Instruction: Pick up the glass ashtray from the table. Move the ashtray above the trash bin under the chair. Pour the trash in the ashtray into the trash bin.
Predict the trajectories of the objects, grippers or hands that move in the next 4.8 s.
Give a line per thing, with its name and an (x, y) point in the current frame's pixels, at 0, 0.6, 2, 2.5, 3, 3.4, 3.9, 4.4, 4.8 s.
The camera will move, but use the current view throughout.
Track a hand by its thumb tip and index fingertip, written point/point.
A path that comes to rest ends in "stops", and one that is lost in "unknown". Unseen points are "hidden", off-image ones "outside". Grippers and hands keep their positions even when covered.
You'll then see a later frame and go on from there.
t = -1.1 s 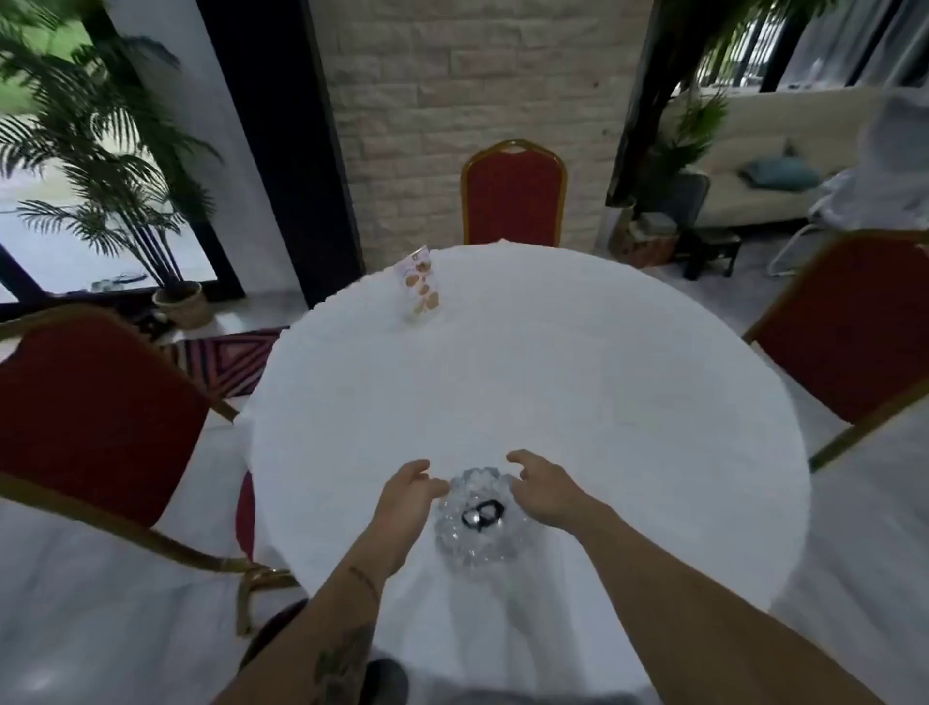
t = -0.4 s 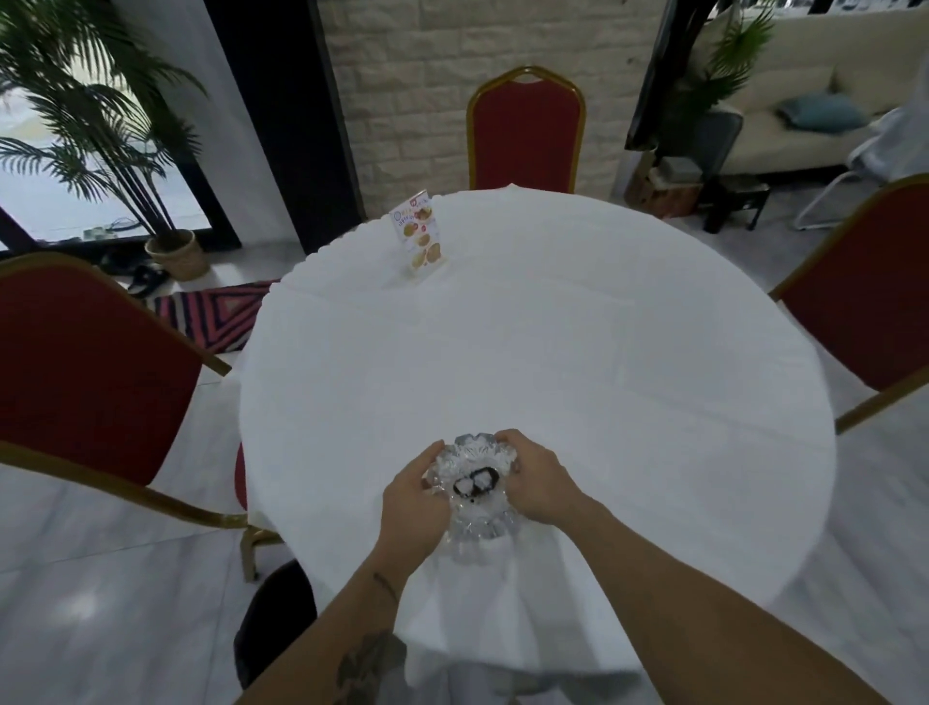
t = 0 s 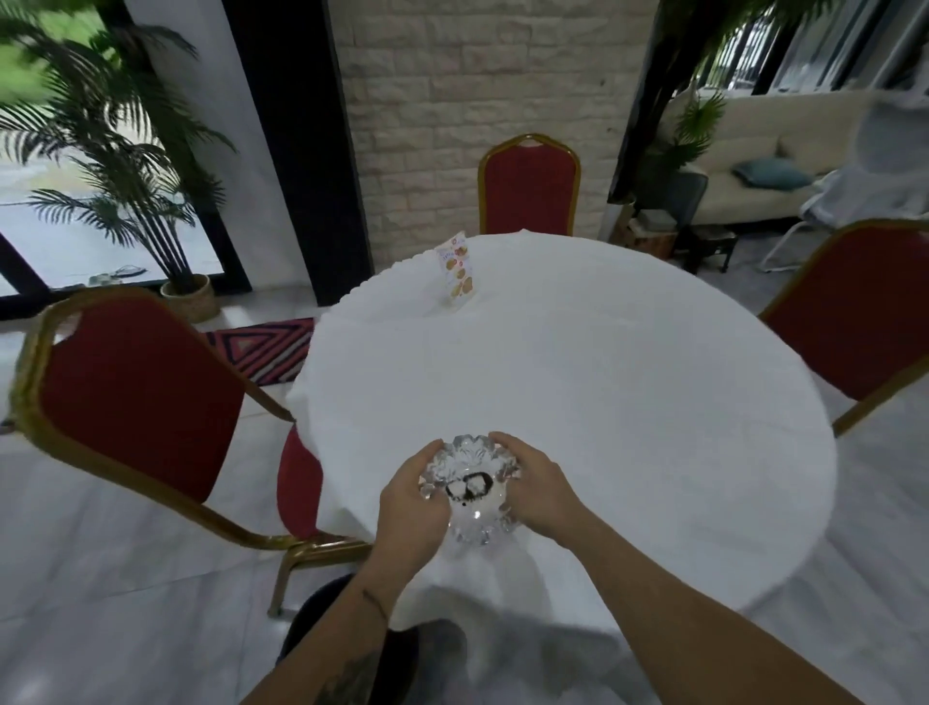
clear glass ashtray: (470, 481) (263, 618) (338, 638) (337, 640) (340, 648) (335, 650) (332, 650) (333, 645) (323, 654)
black and white trash scraps: (469, 487) (266, 614) (335, 634) hidden hidden hidden hidden hidden hidden
left hand: (436, 498)/(445, 447) (252, 605)/(259, 552) (325, 642)/(329, 609) (324, 640)/(332, 618) (328, 655)/(335, 623) (321, 654)/(329, 618) (308, 656)/(326, 618) (308, 646)/(328, 613) (304, 649)/(318, 620)
right hand: (518, 482)/(492, 438) (342, 590)/(327, 527) (368, 629)/(351, 612) (366, 630)/(350, 607) (368, 642)/(351, 608) (360, 647)/(341, 614) (369, 639)/(339, 611) (373, 633)/(340, 608) (368, 635)/(332, 615)

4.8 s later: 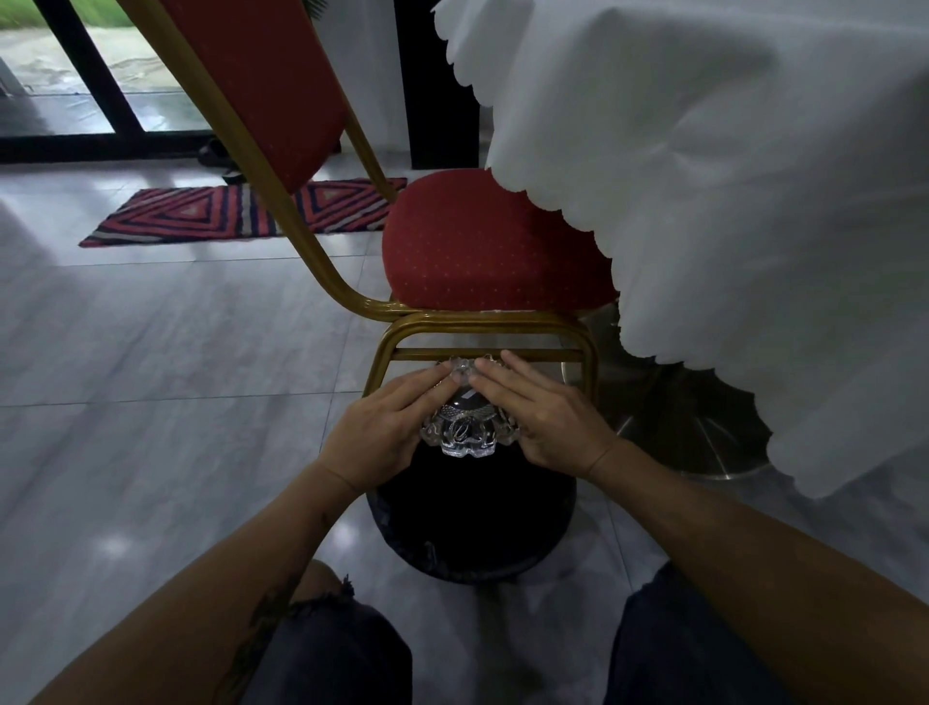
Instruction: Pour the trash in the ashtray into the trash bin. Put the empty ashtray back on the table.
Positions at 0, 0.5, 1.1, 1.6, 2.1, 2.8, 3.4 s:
clear glass ashtray: (467, 414) (466, 412) (440, 394) outside outside outside outside
left hand: (426, 419)/(456, 373) (429, 406)/(442, 375) (394, 371)/(397, 343) outside outside outside outside
right hand: (528, 421)/(476, 372) (507, 413)/(483, 369) (481, 381)/(463, 333) outside outside outside outside

